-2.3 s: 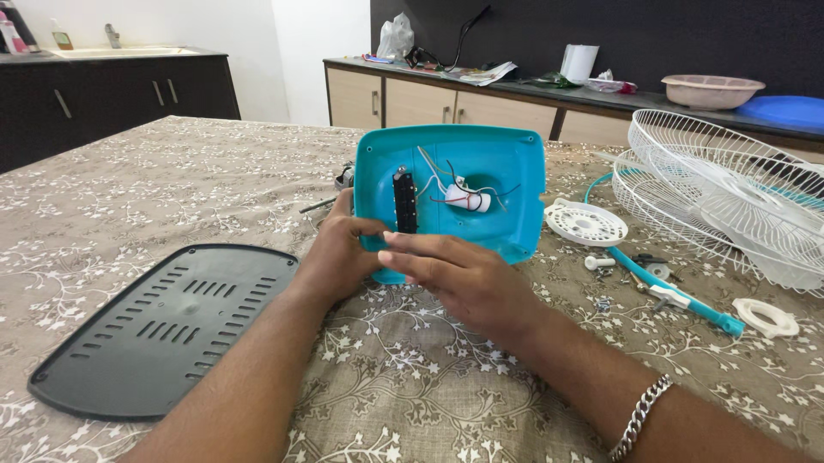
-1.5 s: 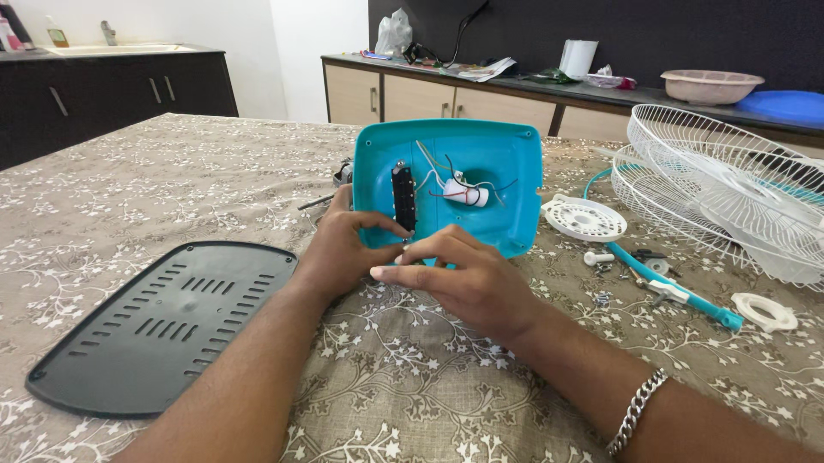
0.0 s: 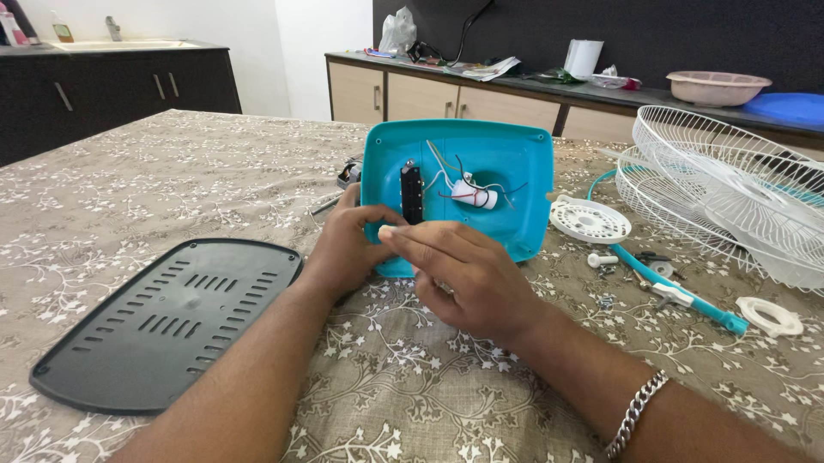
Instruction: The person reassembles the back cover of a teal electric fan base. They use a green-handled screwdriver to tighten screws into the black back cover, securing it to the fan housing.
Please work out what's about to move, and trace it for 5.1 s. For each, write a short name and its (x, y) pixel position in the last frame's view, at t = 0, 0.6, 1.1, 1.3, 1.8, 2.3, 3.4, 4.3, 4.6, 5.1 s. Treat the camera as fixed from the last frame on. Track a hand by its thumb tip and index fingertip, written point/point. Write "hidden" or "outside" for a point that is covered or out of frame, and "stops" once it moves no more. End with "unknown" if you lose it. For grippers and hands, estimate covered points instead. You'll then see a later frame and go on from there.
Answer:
right hand: (421, 269)/(388, 234) (415, 275)/(383, 246) (420, 274)/(390, 251) (420, 275)/(384, 256) (414, 273)/(404, 244) (410, 281)/(388, 262) (433, 270)/(425, 262) (431, 273)/(393, 256) (425, 273)/(404, 265) (424, 265)/(407, 253)

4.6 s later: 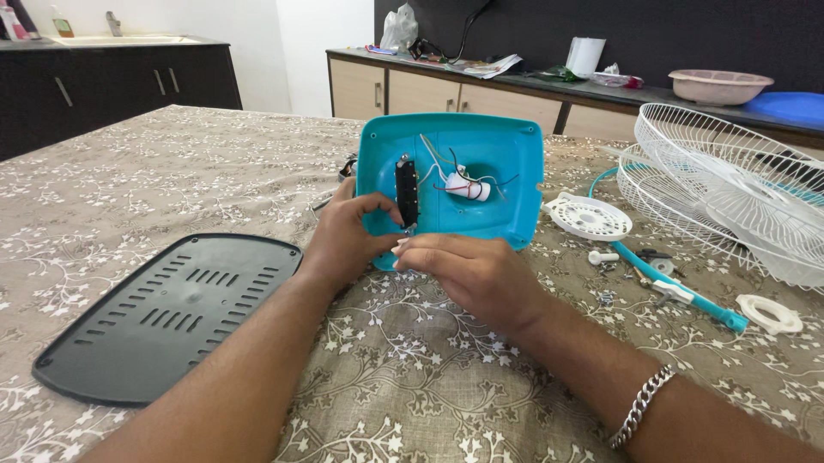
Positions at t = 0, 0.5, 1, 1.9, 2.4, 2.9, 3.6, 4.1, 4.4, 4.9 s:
green-handled screwdriver: hidden hidden hidden (556, 231) (564, 289) (575, 303) stops
left hand: (402, 242)/(393, 220) (397, 240)/(392, 219) (397, 240)/(390, 220) (419, 237)/(381, 195) (414, 231)/(382, 189) (413, 218)/(373, 177) stops
right hand: (424, 266)/(403, 258) (423, 258)/(406, 246) (412, 259)/(406, 245) (525, 174)/(520, 174) (526, 278)/(528, 258) (474, 462)/(444, 352) (518, 414)/(497, 342) (618, 314)/(590, 294) (619, 314)/(598, 300) (623, 319)/(612, 309)

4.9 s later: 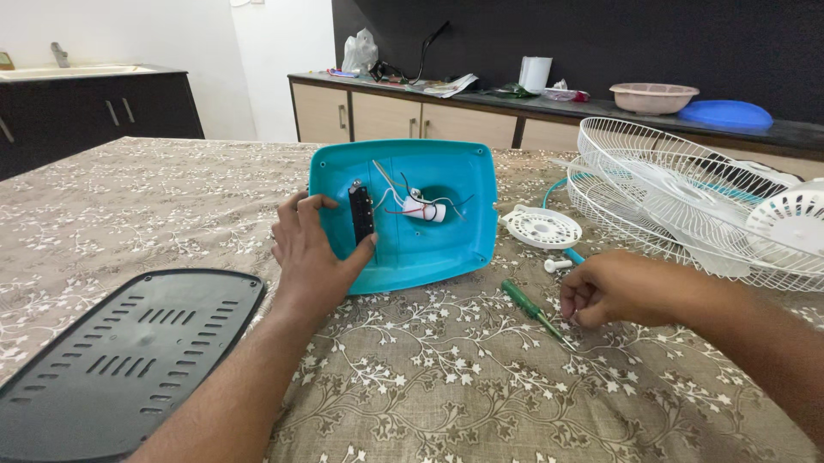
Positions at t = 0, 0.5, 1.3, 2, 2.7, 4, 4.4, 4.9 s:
black vented back cover: (129, 359) (129, 359) (129, 359) (143, 362) (142, 357) (385, 245) (394, 224) (392, 228)
left hand: (372, 244)/(330, 203) (371, 242)/(329, 202) (317, 193)/(283, 187) (165, 291)/(130, 285) (120, 282)/(106, 290) (237, 163)/(286, 149) (314, 192)/(299, 175) (307, 198)/(293, 175)
right hand: (580, 324)/(570, 315) (553, 302)/(555, 302) (521, 284)/(519, 278) (474, 288)/(485, 283) (481, 298)/(491, 287) (481, 185)/(465, 188) (496, 180)/(488, 171) (490, 196)/(492, 178)

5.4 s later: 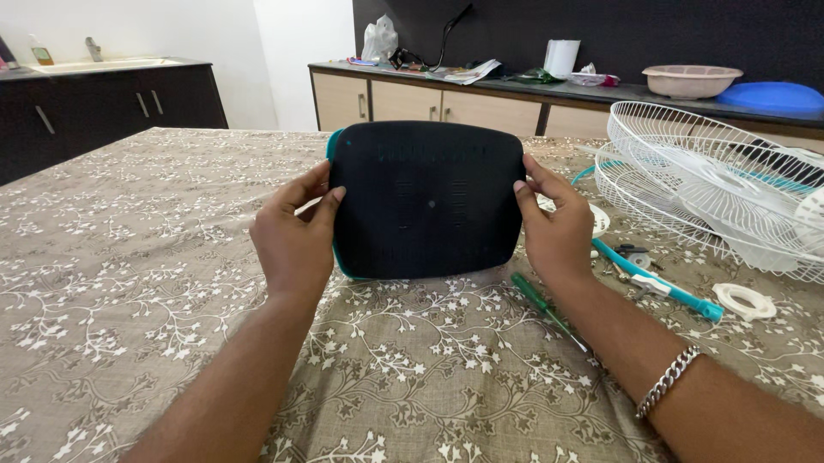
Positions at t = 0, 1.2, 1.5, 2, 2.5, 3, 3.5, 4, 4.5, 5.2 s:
black vented back cover: (429, 202) (421, 204) (415, 205) stops
left hand: (339, 193)/(326, 163) (336, 191)/(339, 200) (332, 187)/(342, 196) (359, 192)/(342, 199) (376, 164)/(334, 138) (343, 142)/(336, 140) (356, 153)/(328, 137) (379, 289)/(315, 168) (373, 266)/(318, 166) (315, 197)/(310, 182)
right hand: (519, 184)/(524, 156) (511, 188)/(518, 189) (510, 179)/(497, 179) (502, 181)/(499, 193) (484, 254)/(490, 187) (482, 249)/(487, 196) (477, 255)/(488, 190) (484, 272)/(489, 197) (483, 262)/(482, 221) (496, 221)/(509, 178)

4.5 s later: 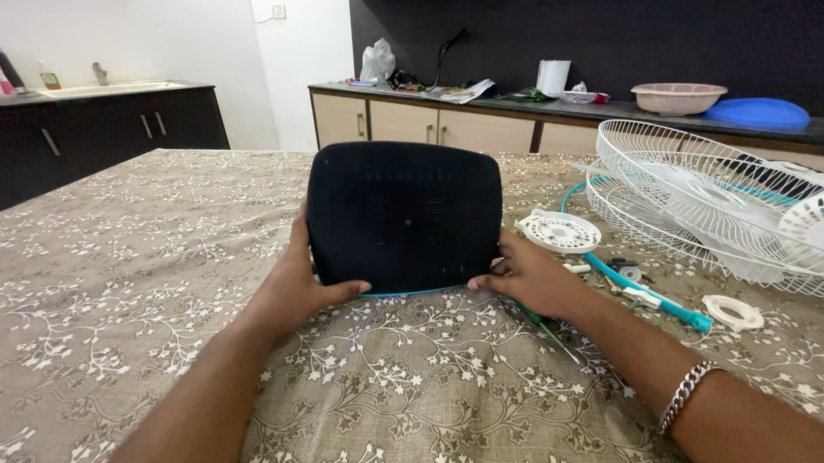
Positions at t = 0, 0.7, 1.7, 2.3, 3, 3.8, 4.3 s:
left hand: (368, 286)/(314, 189) (311, 219)/(307, 205) (325, 157)/(331, 160) (329, 155)/(338, 161) (357, 286)/(333, 255) (494, 194)/(469, 118) (479, 208)/(466, 157)
right hand: (476, 279)/(474, 239) (487, 239)/(498, 198) (484, 211)/(495, 192) (482, 164)/(474, 183) (475, 266)/(470, 246) (515, 252)/(508, 239) (536, 301)/(529, 290)

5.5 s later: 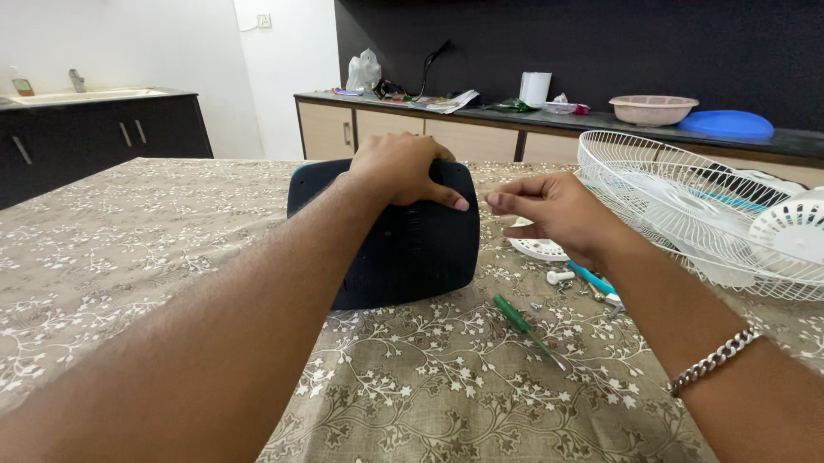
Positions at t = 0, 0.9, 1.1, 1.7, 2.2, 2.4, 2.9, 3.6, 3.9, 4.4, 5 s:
green-handled screwdriver: (528, 331) (528, 331) (528, 331) (528, 331) (491, 258) (522, 154) (493, 160) (484, 168) (481, 167) (476, 165) (473, 163)
small silver screw: (488, 198) (460, 167) (458, 165) (459, 168) (459, 168) (459, 168) (459, 168) (458, 167) hidden hidden hidden
left hand: (465, 216)/(447, 164) (460, 215)/(446, 171) (461, 215)/(445, 169) (469, 190)/(457, 156) (460, 181)/(464, 167) (462, 189)/(458, 162) (457, 183)/(457, 161) (462, 181)/(455, 161) stops
right hand: (499, 197)/(490, 200) (469, 174)/(463, 174) (462, 173)/(463, 176) (488, 310)/(509, 298) (485, 244)/(486, 241) (532, 151)/(538, 138) (491, 166)/(498, 146) (479, 176)/(490, 157) (474, 176)/(488, 156) (477, 170)/(477, 132) (480, 166)/(472, 137)

